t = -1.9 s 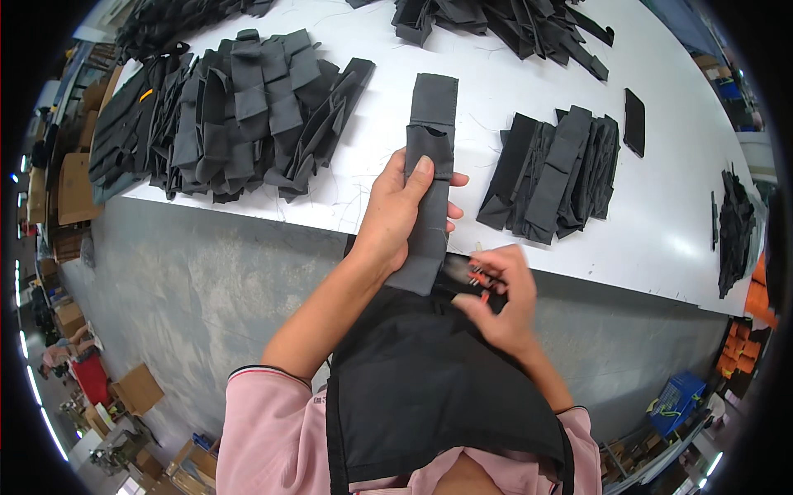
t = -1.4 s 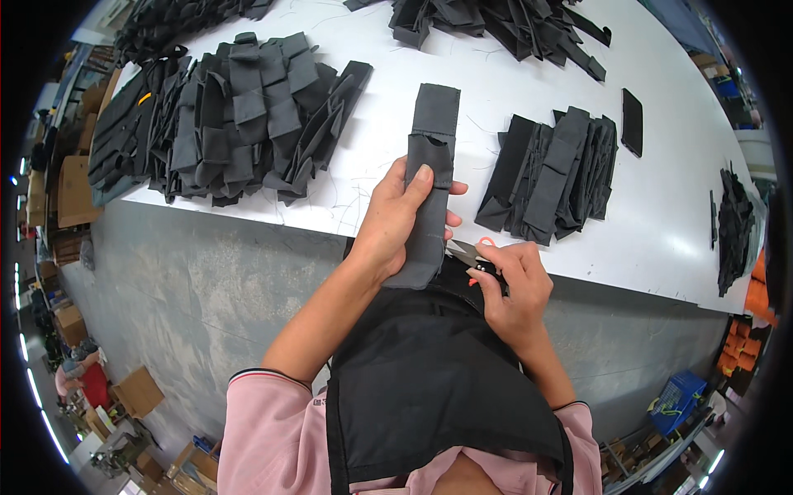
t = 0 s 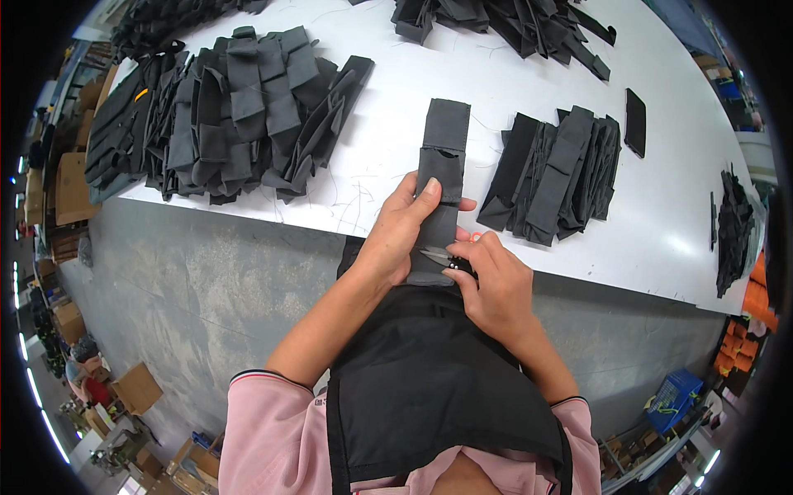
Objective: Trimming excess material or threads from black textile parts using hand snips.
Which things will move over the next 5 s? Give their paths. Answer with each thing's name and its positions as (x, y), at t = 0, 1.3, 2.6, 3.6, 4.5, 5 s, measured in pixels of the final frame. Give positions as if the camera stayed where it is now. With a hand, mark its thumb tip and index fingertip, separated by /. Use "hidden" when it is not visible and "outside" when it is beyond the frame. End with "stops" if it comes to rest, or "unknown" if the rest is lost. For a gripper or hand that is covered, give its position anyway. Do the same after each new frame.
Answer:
dark grey stitched fabric strip: (440, 192) (453, 272) (443, 266) (429, 230) (442, 244) (447, 244)
thread snips with orange loop: (451, 261) (471, 198) (494, 265) (479, 298) (502, 246) (484, 243)
left hand: (434, 176)/(449, 179) (476, 283)/(460, 252) (449, 263)/(443, 250) (438, 170)/(433, 186) (450, 236)/(439, 242) (455, 237)/(450, 241)
right hand: (452, 272)/(455, 251) (454, 204)/(443, 206) (483, 270)/(494, 256) (466, 301)/(478, 270) (493, 250)/(509, 231) (481, 251)/(493, 233)

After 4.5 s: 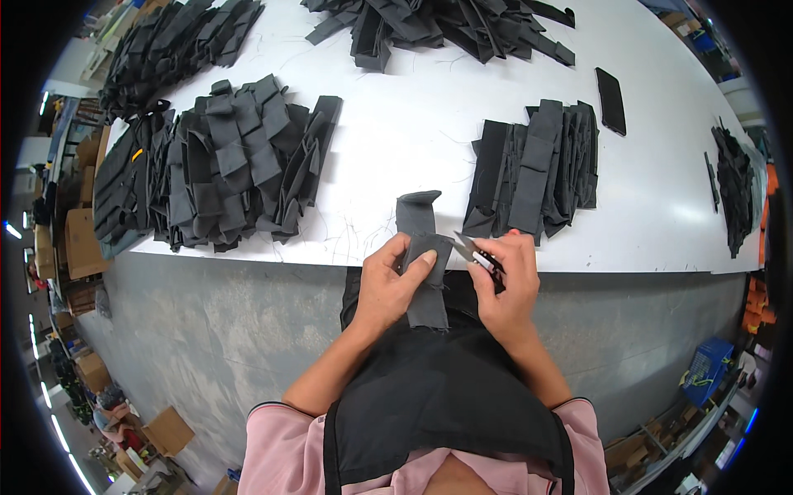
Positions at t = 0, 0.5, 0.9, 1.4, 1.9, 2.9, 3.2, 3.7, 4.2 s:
dark grey stitched fabric strip: (425, 262) (429, 262) (434, 266) (429, 270) (435, 271) (439, 270) (442, 272) (442, 277) (446, 280)
thread snips with orange loop: (480, 256) (462, 256) (489, 259) (466, 259) (475, 265) stops
left hand: (430, 254)/(422, 261) (434, 254)/(431, 258) (439, 261)/(441, 259) (439, 260)/(439, 260) (442, 263)/(441, 265) (449, 270)/(435, 271) (451, 270)/(446, 269) (451, 276)/(444, 278) (456, 280)/(447, 281)
right hand: (472, 261)/(484, 240) (461, 264)/(468, 245) (482, 256)/(479, 241) (471, 267)/(473, 248) (471, 271)/(477, 253) (465, 273)/(464, 256) (468, 269)/(473, 251) (474, 277)/(479, 257) (474, 274)/(479, 256)

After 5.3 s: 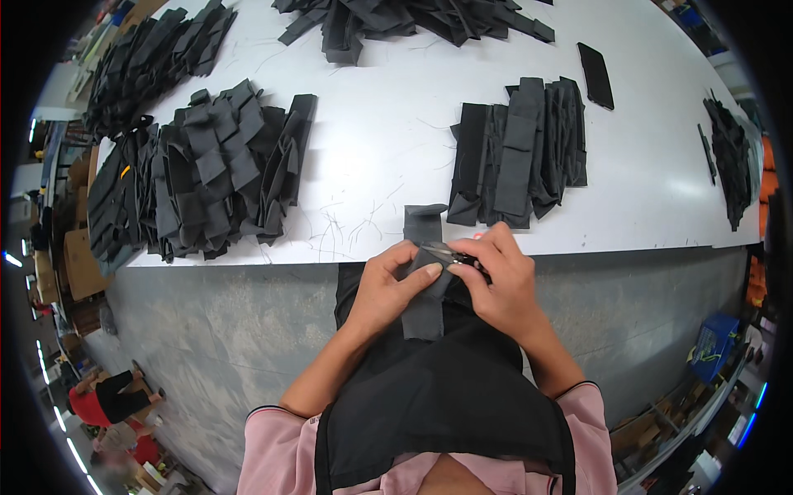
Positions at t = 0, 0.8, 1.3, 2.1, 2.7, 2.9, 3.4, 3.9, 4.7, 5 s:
dark grey stitched fabric strip: (425, 272) (414, 267) (433, 275) (401, 270) (403, 268) (408, 270) stops
thread snips with orange loop: (454, 257) (472, 257) (459, 235) (454, 279) (465, 280) (453, 279) (463, 274) (458, 280) (428, 278) (439, 276)
left hand: (436, 270)/(431, 271) (418, 252)/(425, 248) (407, 259)/(422, 276) (395, 231)/(409, 239) (401, 230)/(415, 239) (404, 231)/(417, 237) (410, 236)/(418, 245) (406, 235)/(417, 243) (408, 237)/(412, 255) (409, 237)/(412, 257)
right hand: (458, 264)/(459, 245) (473, 265)/(477, 245) (429, 234)/(439, 240) (443, 290)/(444, 268) (453, 291)/(458, 269) (451, 287)/(453, 266) (455, 289)/(454, 276) (453, 289)/(452, 271) (436, 291)/(439, 274) (440, 288)/(441, 272)

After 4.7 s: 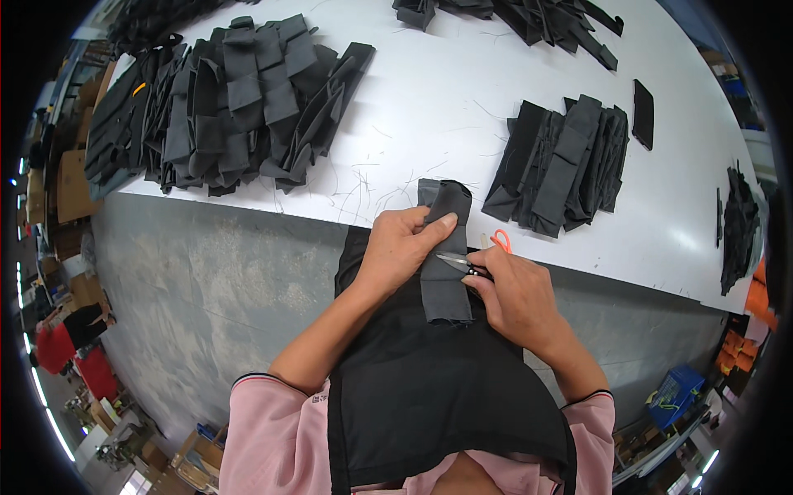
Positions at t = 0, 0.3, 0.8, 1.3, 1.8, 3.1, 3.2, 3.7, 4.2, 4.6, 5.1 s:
dark grey stitched fabric strip: (445, 251) (444, 252) (446, 251) (445, 252) (447, 234) (227, 115) stops
thread snips with orange loop: (465, 265) (473, 264) (465, 266) (484, 274) (500, 284) hidden hidden hidden hidden hidden (514, 195)
dark grey layered fabric strip: (567, 160) (567, 160) (567, 160) (567, 160) hidden hidden hidden hidden (528, 114) (515, 119) (465, 162)
left hand: (450, 217)/(446, 237) (450, 218)/(445, 238) (450, 217)/(443, 240) (450, 220)/(445, 241) (450, 211)/(465, 234) (344, 122)/(360, 95) (377, 131)/(396, 106) (348, 143)/(370, 110) (541, 199)/(519, 118) (510, 185)/(493, 128) (443, 169)/(468, 167)
right hand: (469, 279)/(478, 263) (471, 277)/(475, 261) (467, 277)/(475, 260) (479, 279)/(485, 266) (472, 287)/(483, 249) (539, 175)/(575, 158) (543, 175)/(577, 154) (584, 166)/(604, 145) (523, 174)/(515, 137) (506, 186)/(497, 166) (476, 202)/(483, 173)

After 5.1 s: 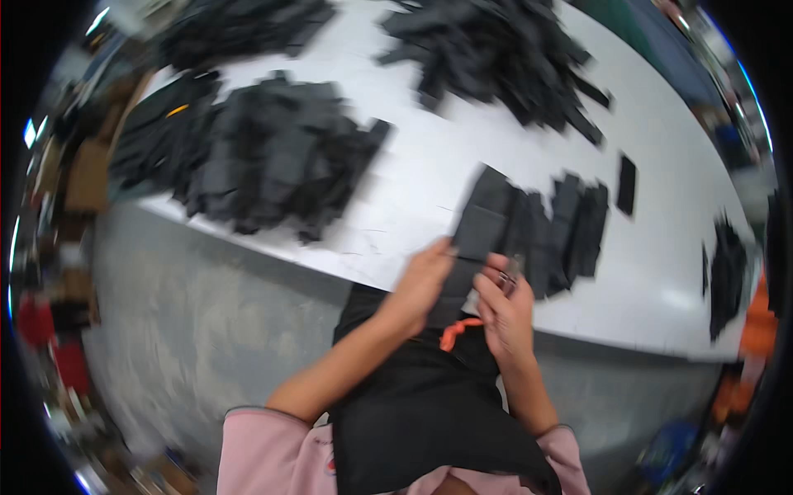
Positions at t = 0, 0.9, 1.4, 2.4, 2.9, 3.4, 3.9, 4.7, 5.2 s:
thread snips with orange loop: (509, 276) (493, 284) (434, 332) (414, 255) (411, 248) (419, 262) (413, 288) (436, 313) (463, 326)
dark grey layered fabric strip: (471, 245) (464, 242) (427, 263) (389, 243) (384, 245) (411, 239) (399, 280) (430, 322) (413, 337)
left hand: (456, 251)/(476, 251) (473, 286)/(452, 234) (428, 300)/(447, 266) (392, 290)/(374, 276) (353, 277)/(349, 255) (357, 255)/(358, 233) (367, 266)/(382, 261) (421, 278)/(426, 298) (399, 303)/(406, 309)
right hand: (479, 279)/(487, 257) (481, 283)/(472, 267) (437, 341)/(431, 300) (394, 275)/(401, 249) (393, 276)/(393, 235) (404, 265)/(404, 230) (389, 297)/(395, 287) (416, 312)/(423, 305) (434, 318)/(441, 325)

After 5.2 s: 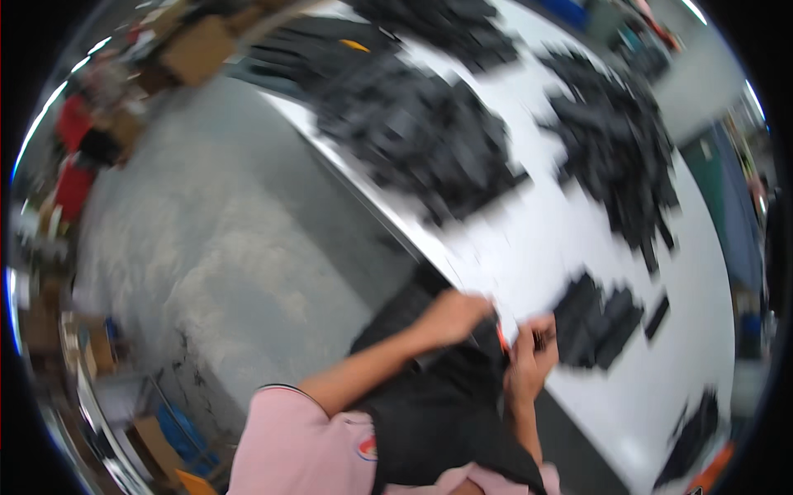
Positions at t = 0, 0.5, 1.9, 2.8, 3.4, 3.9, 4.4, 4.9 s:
thread snips with orange loop: (540, 338) (498, 344) (496, 345) (481, 358) (478, 355) (478, 375) (509, 351) (488, 345)
dark grey layered fabric strip: (468, 340) (464, 338) (462, 341) (458, 351) (453, 352) (475, 338) (479, 312) (476, 307)
left hand: (489, 302)/(485, 311) (484, 299)/(475, 323) (484, 305)/(475, 329) (480, 317)/(472, 341) (478, 320)/(471, 344) (479, 326)/(480, 319) (471, 342)/(475, 307) (469, 335)/(466, 299)
right hand: (521, 322)/(524, 330) (496, 350)/(508, 329) (496, 354)/(505, 339) (484, 369)/(488, 353) (484, 366)/(486, 356) (469, 369)/(477, 353) (496, 344)/(505, 333) (487, 358)/(497, 339)

